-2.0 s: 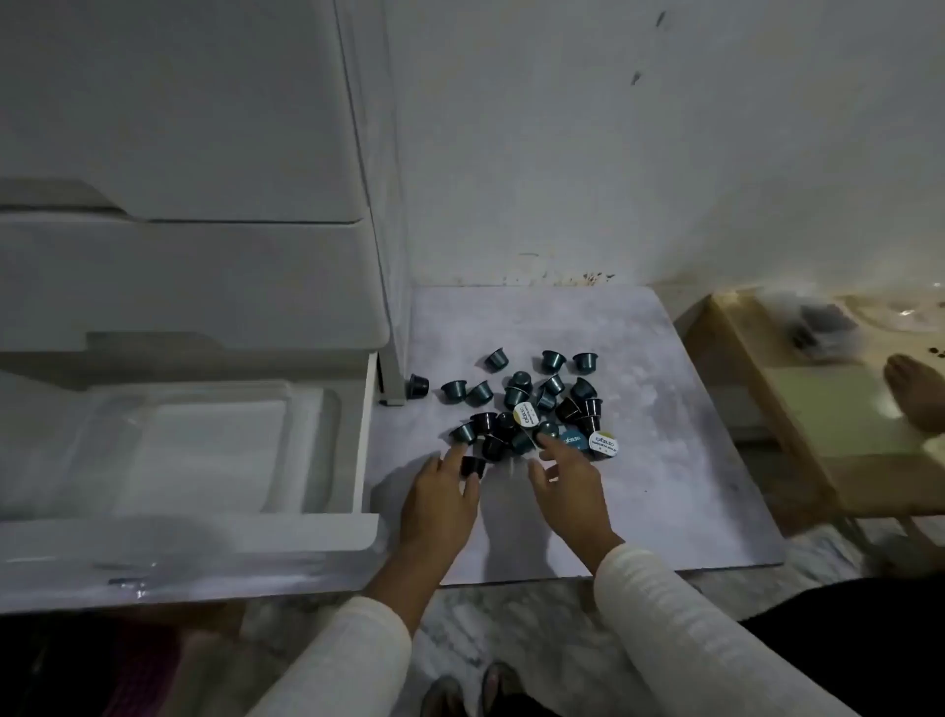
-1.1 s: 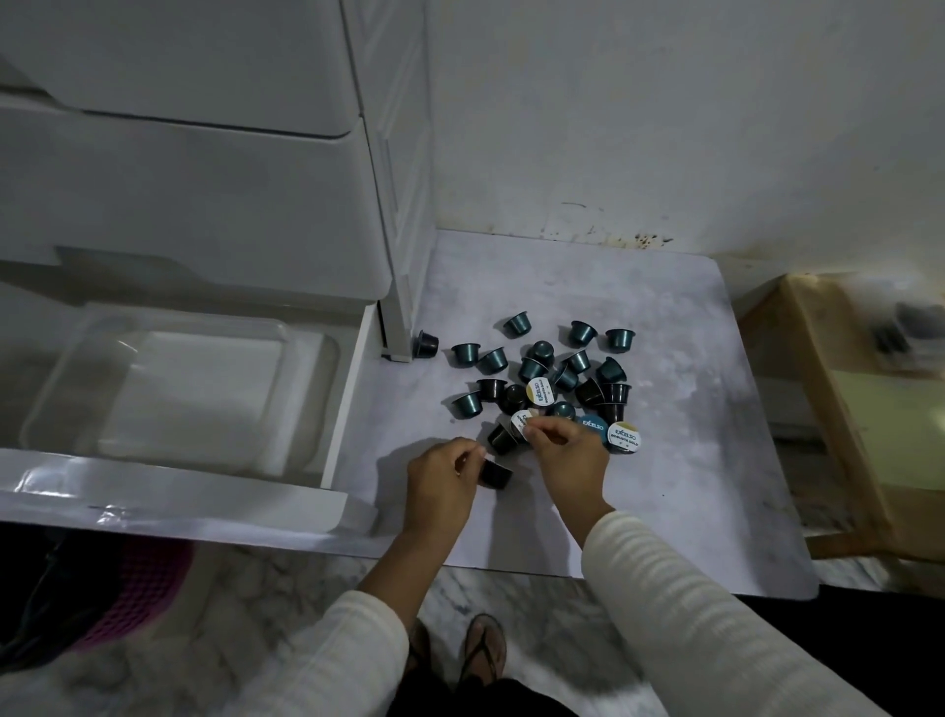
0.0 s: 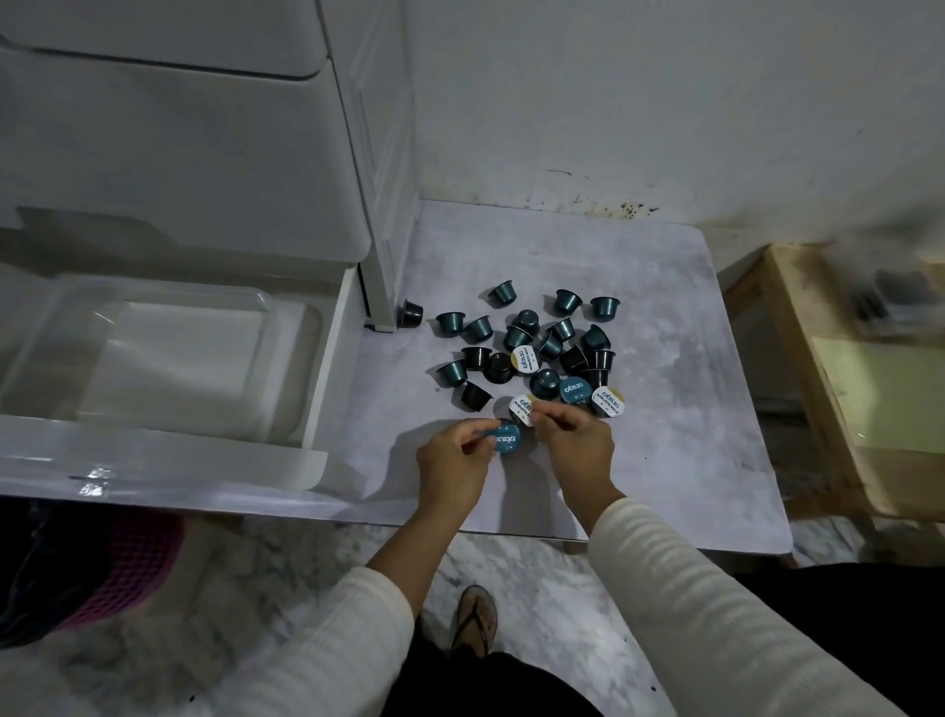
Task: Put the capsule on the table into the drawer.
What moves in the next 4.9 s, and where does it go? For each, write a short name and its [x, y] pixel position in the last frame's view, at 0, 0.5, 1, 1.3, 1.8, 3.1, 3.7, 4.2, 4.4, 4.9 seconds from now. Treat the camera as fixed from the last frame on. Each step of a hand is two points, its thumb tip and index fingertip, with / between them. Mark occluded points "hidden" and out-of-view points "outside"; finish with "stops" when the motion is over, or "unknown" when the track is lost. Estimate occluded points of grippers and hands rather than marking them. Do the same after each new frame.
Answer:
black capsule with blue lid: [505, 436] [471, 348] [125, 281] [9, 352] [42, 397] hidden [46, 406] stops
capsule with white lid: [523, 409] [517, 330] [248, 294] [126, 347] [98, 388] hidden [84, 408] stops
left hand: [489, 438]/[494, 420] [445, 339]/[465, 323] [118, 257]/[125, 245] [8, 327]/[28, 329] [45, 367]/[70, 373] outside/[4, 237] [309, 338]/[307, 276] [443, 369]/[440, 340] [449, 363]/[446, 340] [446, 352]/[452, 361]
right hand: [533, 417]/[531, 403] [535, 329]/[531, 319] [263, 278]/[247, 269] [133, 327]/[126, 323] [108, 375]/[92, 369] [29, 318]/[102, 287] [345, 352]/[384, 310] [472, 383]/[475, 367] [478, 372]/[474, 374] [474, 392]/[470, 385]

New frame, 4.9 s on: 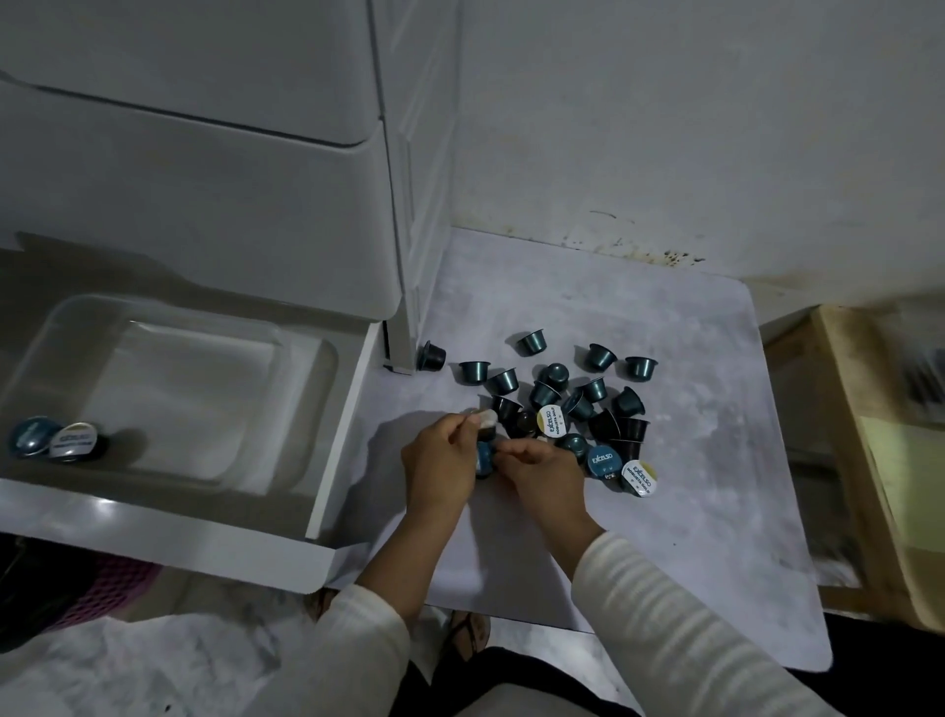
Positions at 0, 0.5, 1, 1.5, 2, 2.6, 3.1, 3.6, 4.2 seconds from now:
capsule with white lid: [486, 423] [492, 427] [516, 418] [254, 372] [113, 417] [119, 448] stops
black capsule with blue lid: [486, 458] [502, 466] [570, 407] [356, 377] [170, 419] [177, 453] [166, 455] stops
left hand: [469, 411]/[474, 418] [483, 433]/[486, 427] [491, 410]/[507, 405] [236, 341]/[252, 348] [102, 394]/[116, 402] [111, 424]/[125, 430] [118, 414]/[138, 408] [80, 337]/[82, 280] [273, 373]/[273, 296]
right hand: [495, 454]/[491, 446] [521, 466]/[514, 455] [595, 415]/[585, 401] [379, 360]/[353, 358] [171, 399]/[161, 398] [176, 433]/[169, 432] [154, 419]/[168, 406] [114, 373]/[175, 335] [329, 420]/[382, 379]

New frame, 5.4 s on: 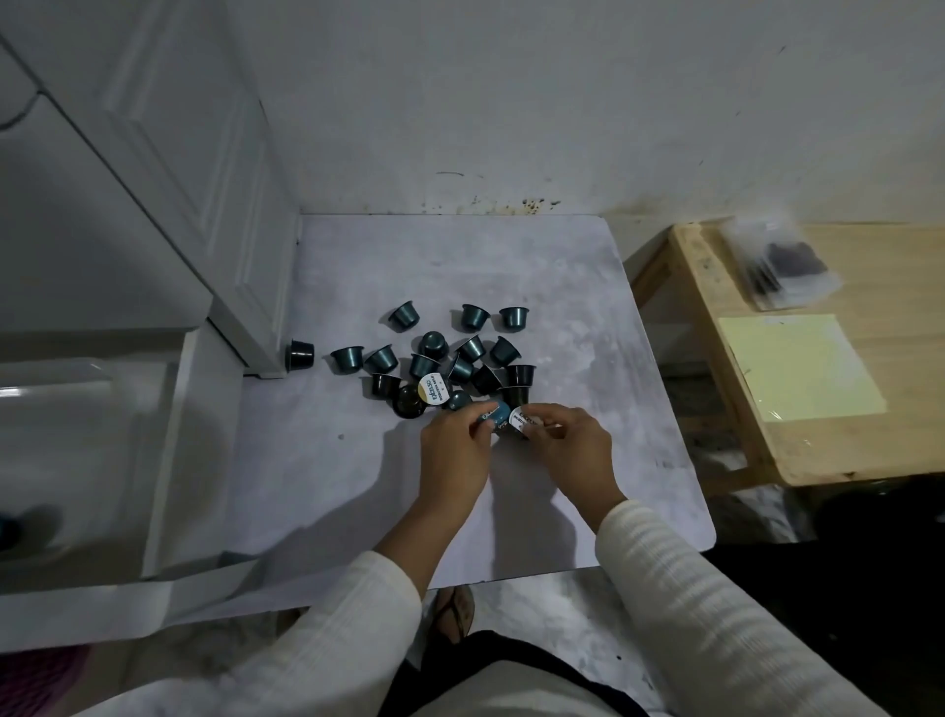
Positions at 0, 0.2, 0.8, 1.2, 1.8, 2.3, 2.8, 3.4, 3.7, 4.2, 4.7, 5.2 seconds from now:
capsule with blue lid: [498, 415] [496, 419] [369, 352] outside outside [12, 531] stops
capsule with white lid: [521, 421] [522, 422] [424, 344] [62, 410] [50, 501] [63, 520] stops
left hand: [488, 421]/[494, 400] [485, 422]/[493, 403] [350, 348]/[376, 326] outside outside/[4, 488] outside/[21, 506] outside/[25, 411] outside [141, 427]/[109, 340] [371, 412]/[355, 367] [382, 377]/[385, 375] [367, 398]/[376, 387]
right hand: [530, 426]/[520, 411] [536, 426]/[529, 415] [445, 337]/[426, 331] [82, 384]/[45, 383] [44, 478]/[32, 478] [46, 490]/[37, 496] outside/[13, 430] outside/[61, 367] [188, 441]/[242, 374] [416, 433]/[422, 384] [432, 393]/[424, 377] [436, 391]/[430, 379]

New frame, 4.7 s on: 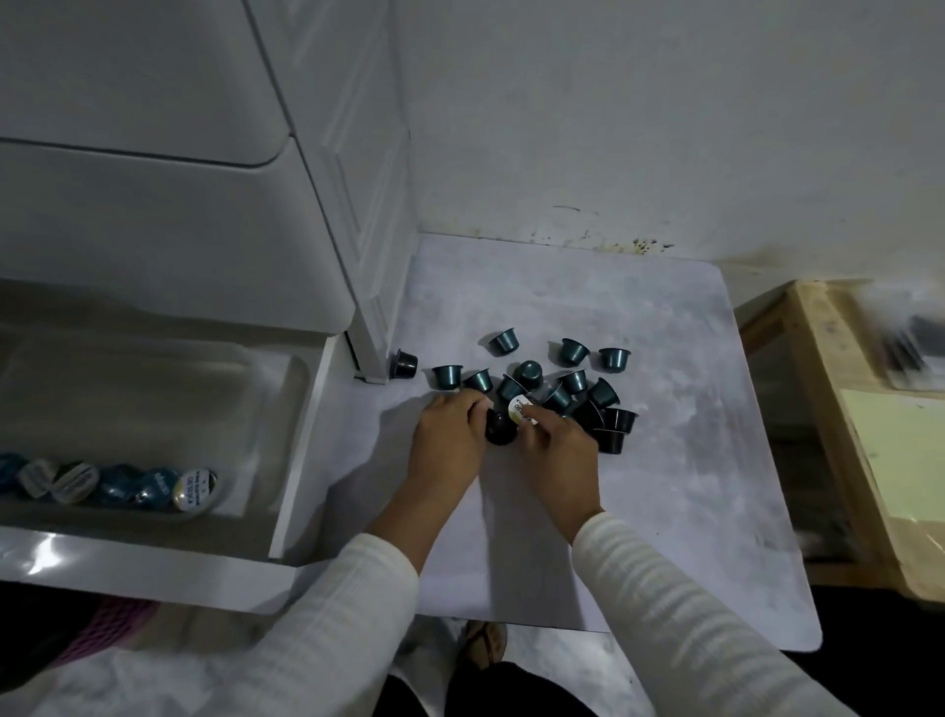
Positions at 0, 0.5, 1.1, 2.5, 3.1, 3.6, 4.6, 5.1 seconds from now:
black capsule with blue lid: [483, 415] [480, 424] [456, 358] [52, 424] [37, 434] stops
capsule with white lid: [520, 409] [515, 412] [512, 356] [84, 425] [57, 437] stops
left hand: [481, 401]/[482, 398] [463, 419]/[473, 409] [426, 351]/[447, 334] [23, 396]/[44, 409] [6, 399]/[36, 403] outside [447, 504]/[444, 453] [500, 456]/[499, 422]
right hand: [526, 424]/[519, 406] [530, 422]/[525, 409] [534, 372]/[529, 352] [95, 412]/[80, 407] [71, 426]/[50, 416] [6, 388]/[51, 335] [473, 469]/[496, 428] [556, 458]/[561, 425]

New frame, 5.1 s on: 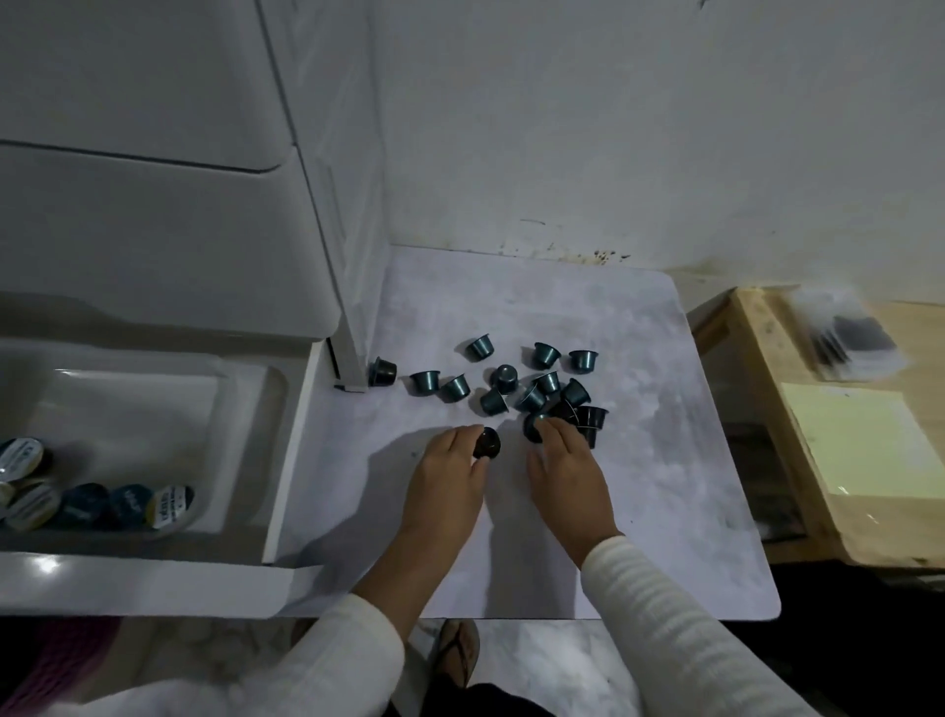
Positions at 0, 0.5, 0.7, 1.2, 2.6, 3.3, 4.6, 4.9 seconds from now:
black capsule with blue lid: [486, 442] [489, 443] [488, 443] [479, 446] [487, 421] [361, 362] [56, 457] [57, 462]
teal capsule with blue lid: [534, 427] [532, 425] [532, 429] [521, 445] [522, 418] [448, 365] [114, 450] [101, 460]
left hand: [482, 455]/[480, 423] [489, 446]/[491, 430] [489, 452]/[486, 431] [478, 444]/[470, 425] [468, 421]/[477, 408] [329, 352]/[349, 335] [44, 436]/[61, 438] [46, 443]/[62, 443]
right hand: [536, 455]/[538, 424] [536, 438]/[536, 417] [537, 435]/[536, 417] [525, 444]/[526, 428] [542, 421]/[530, 410] [477, 360]/[463, 348] [123, 432]/[110, 429] [110, 443]/[102, 439]

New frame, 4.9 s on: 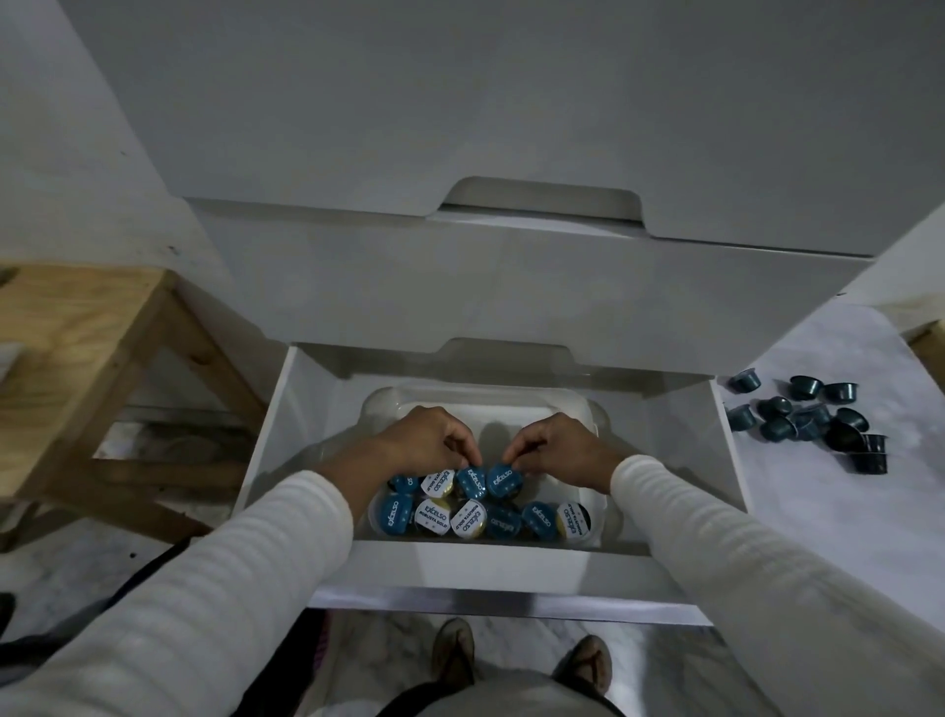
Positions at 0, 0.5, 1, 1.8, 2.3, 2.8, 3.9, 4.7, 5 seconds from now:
teal capsule with blue lid: [740, 418] [740, 418] [740, 418] [740, 418] [743, 416] [746, 423] [740, 395] [531, 474] [529, 482]
teal capsule with blue lid: [777, 429] [777, 429] [777, 429] [777, 429] [776, 426] [773, 432] [785, 394] [570, 465] [568, 477]
left hand: [466, 465]/[481, 465] [475, 414]/[475, 398] [561, 421]/[542, 376] [840, 435]/[809, 403] [764, 413]/[743, 394] [759, 420]/[751, 415] [736, 374]/[777, 373] [532, 453]/[548, 452] [527, 463]/[541, 463]
right hand: [516, 466]/[505, 462] [512, 426]/[513, 393] [612, 434]/[624, 396] [838, 451]/[833, 419] [792, 423]/[778, 411] [790, 430]/[781, 424] [816, 386]/[809, 378] [584, 446]/[568, 446] [575, 452]/[560, 457]

